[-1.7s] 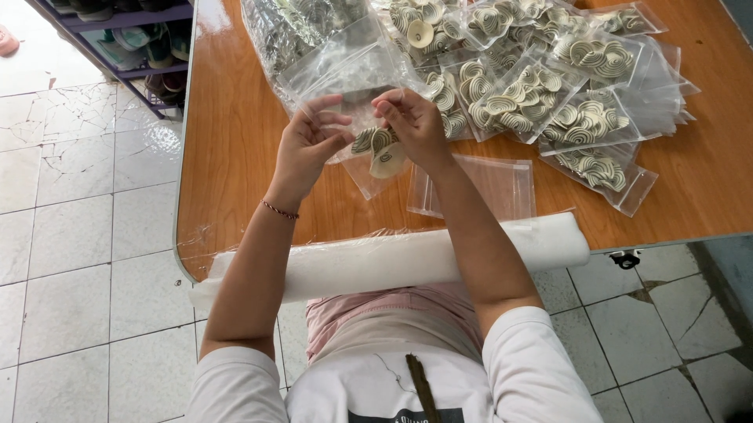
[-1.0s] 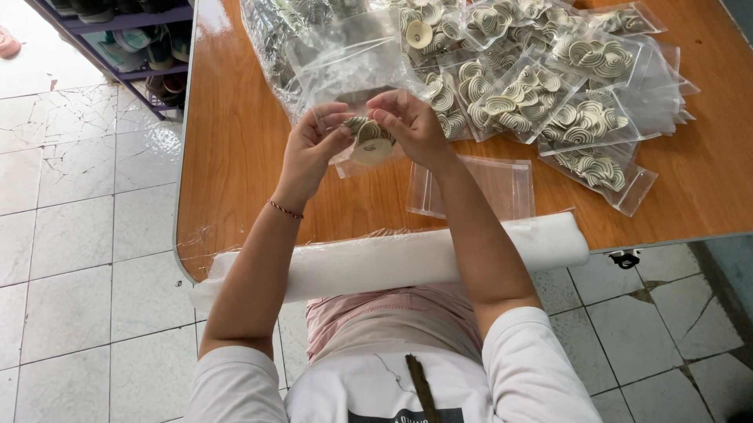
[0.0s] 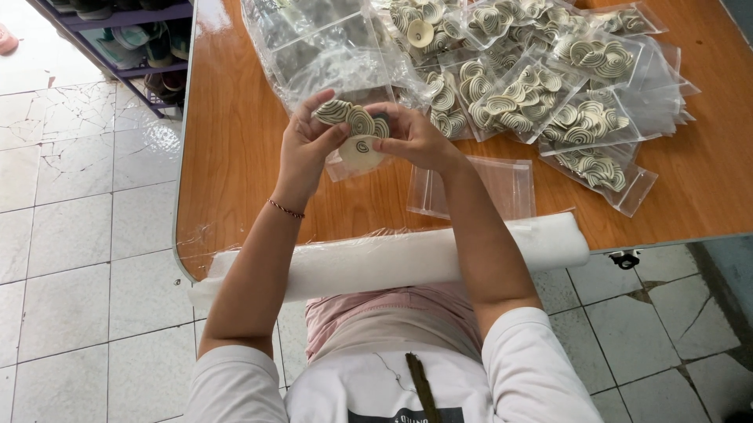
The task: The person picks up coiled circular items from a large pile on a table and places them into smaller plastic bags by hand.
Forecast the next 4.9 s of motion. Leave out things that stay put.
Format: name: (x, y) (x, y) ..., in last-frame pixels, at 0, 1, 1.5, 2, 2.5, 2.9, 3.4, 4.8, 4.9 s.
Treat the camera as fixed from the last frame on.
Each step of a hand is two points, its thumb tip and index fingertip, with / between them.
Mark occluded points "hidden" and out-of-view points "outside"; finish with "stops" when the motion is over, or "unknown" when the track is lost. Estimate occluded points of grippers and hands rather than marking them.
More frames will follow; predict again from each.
small clear zip bag of spiral pieces: (339, 92) (340, 82) (346, 81) (349, 81) (352, 86) (358, 83) (366, 90) (352, 89) (351, 91)
left hand: (350, 127)/(333, 92) (362, 132)/(362, 115) (361, 132)/(355, 118) (345, 122)/(358, 110) (347, 123)/(353, 119) (348, 122)/(345, 107) (348, 123)/(352, 119) (338, 117)/(342, 115) (345, 123)/(341, 104)
right hand: (371, 151)/(357, 117) (377, 121)/(369, 111) (372, 130)/(369, 117) (375, 119)/(371, 107) (369, 129)/(364, 114) (375, 120)/(366, 107) (379, 115)/(372, 101) (370, 118)/(367, 102) (370, 118)/(365, 104)

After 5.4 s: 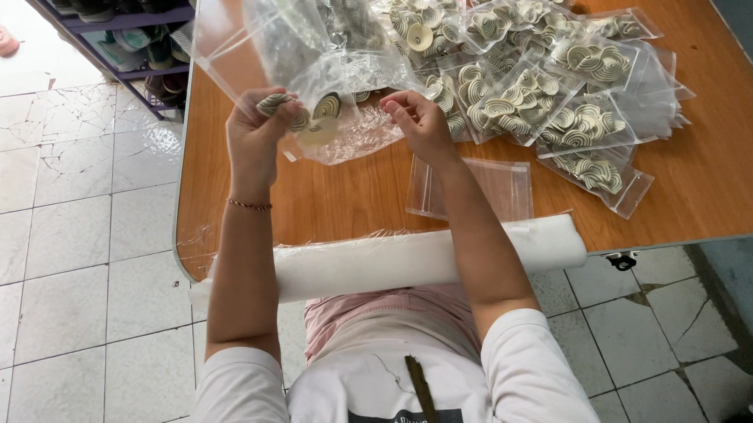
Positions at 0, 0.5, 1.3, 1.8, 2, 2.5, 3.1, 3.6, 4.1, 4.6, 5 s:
small clear zip bag of spiral pieces: (273, 78) (303, 112) (365, 223) (371, 167) (354, 153) (352, 156) (363, 146) (366, 151) stops
striped cream spiral pieces: hidden hidden hidden hidden hidden hidden (431, 81) (421, 108) (423, 108) (419, 103) (417, 104)
left hand: (298, 106)/(282, 92) (307, 142)/(308, 124) (343, 223)/(355, 214) (347, 190)/(359, 177) (352, 172)/(357, 154) (350, 168)/(358, 140) (356, 162)/(362, 131) (359, 162)/(367, 133) (358, 161)/(364, 135) (365, 165)/(365, 150) (366, 170)/(371, 148)
right hand: (390, 105)/(383, 103) (364, 135)/(363, 131) (345, 151)/(326, 134) (344, 145)/(334, 142) (348, 146)/(332, 130) (382, 126)/(379, 121) (438, 81)/(440, 72) (432, 103)/(425, 100) (427, 109)/(429, 102) (430, 99)/(420, 88) (427, 97)/(431, 91)

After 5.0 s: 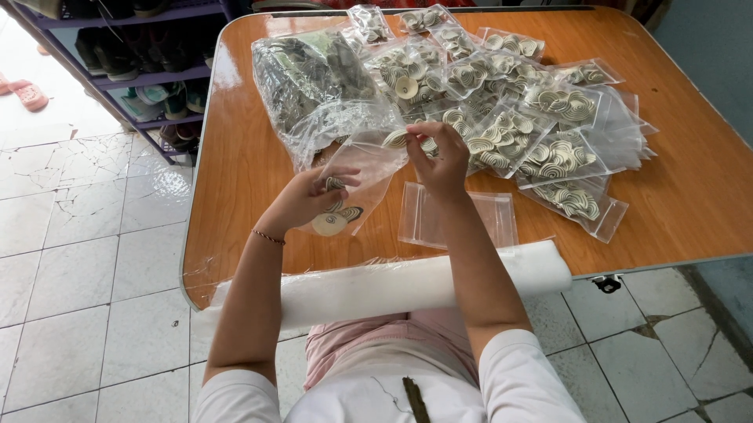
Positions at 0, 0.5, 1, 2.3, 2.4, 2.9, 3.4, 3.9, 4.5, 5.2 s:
small clear zip bag of spiral pieces: (356, 184) (359, 184) (359, 184) (360, 184) (360, 185) (360, 188) (354, 164) (361, 165) (359, 162) (355, 165)
striped cream spiral pieces: (398, 140) (391, 145) (382, 146) (378, 168) (379, 170) (374, 186) (363, 153) (379, 161) (383, 156) (376, 162)
left hand: (354, 197)/(359, 178) (348, 198)/(362, 166) (351, 197)/(362, 165) (354, 194)/(355, 175) (354, 195)/(356, 176) (353, 200)/(359, 181) (344, 178)/(344, 156) (360, 185)/(352, 179) (356, 179)/(358, 158) (353, 178)/(354, 160)
right hand: (406, 134)/(408, 129) (401, 137)/(400, 131) (386, 148)/(394, 129) (383, 156)/(392, 153) (385, 157)/(393, 157) (383, 164)/(386, 164) (375, 149)/(385, 120) (368, 159)/(385, 122) (358, 162)/(372, 136) (376, 149)/(372, 149)

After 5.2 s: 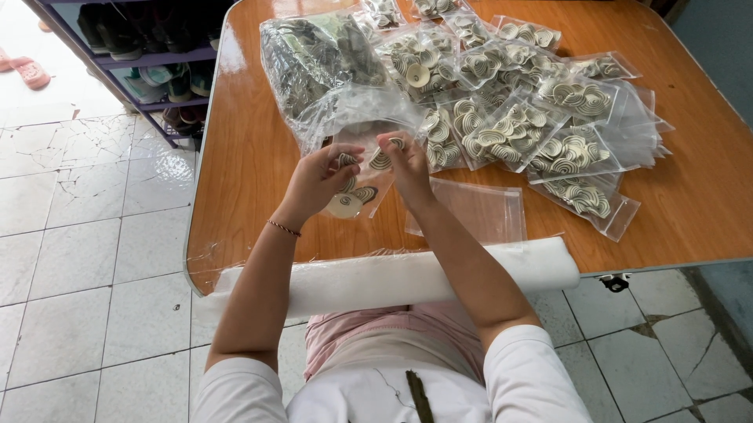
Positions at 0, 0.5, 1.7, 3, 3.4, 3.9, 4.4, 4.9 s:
small clear zip bag of spiral pieces: (364, 156) (359, 155) (359, 150) (366, 146) (367, 142) (366, 145) (367, 147) (361, 134)
right hand: (385, 141)/(381, 140) (379, 144)/(382, 131) (372, 154)/(382, 125) (384, 144)/(398, 118) (374, 148)/(391, 116) (369, 155)/(387, 120) (368, 154)/(385, 125) (364, 155)/(378, 135)

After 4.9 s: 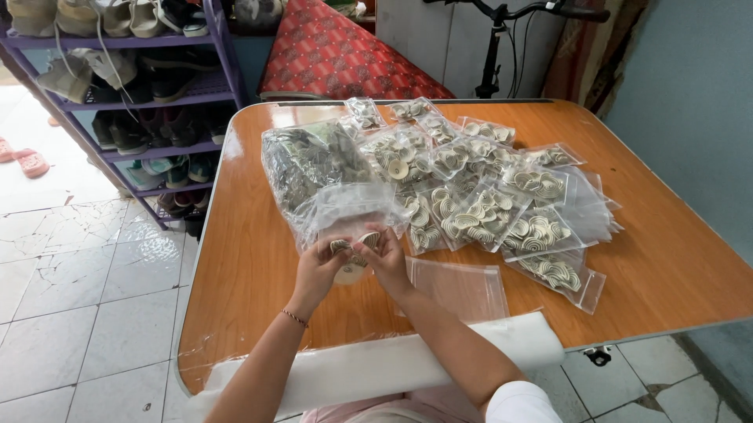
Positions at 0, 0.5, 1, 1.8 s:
left hand: (353, 255)/(352, 241) (356, 251)/(356, 245) (355, 254)/(356, 246) (366, 266)/(360, 246)

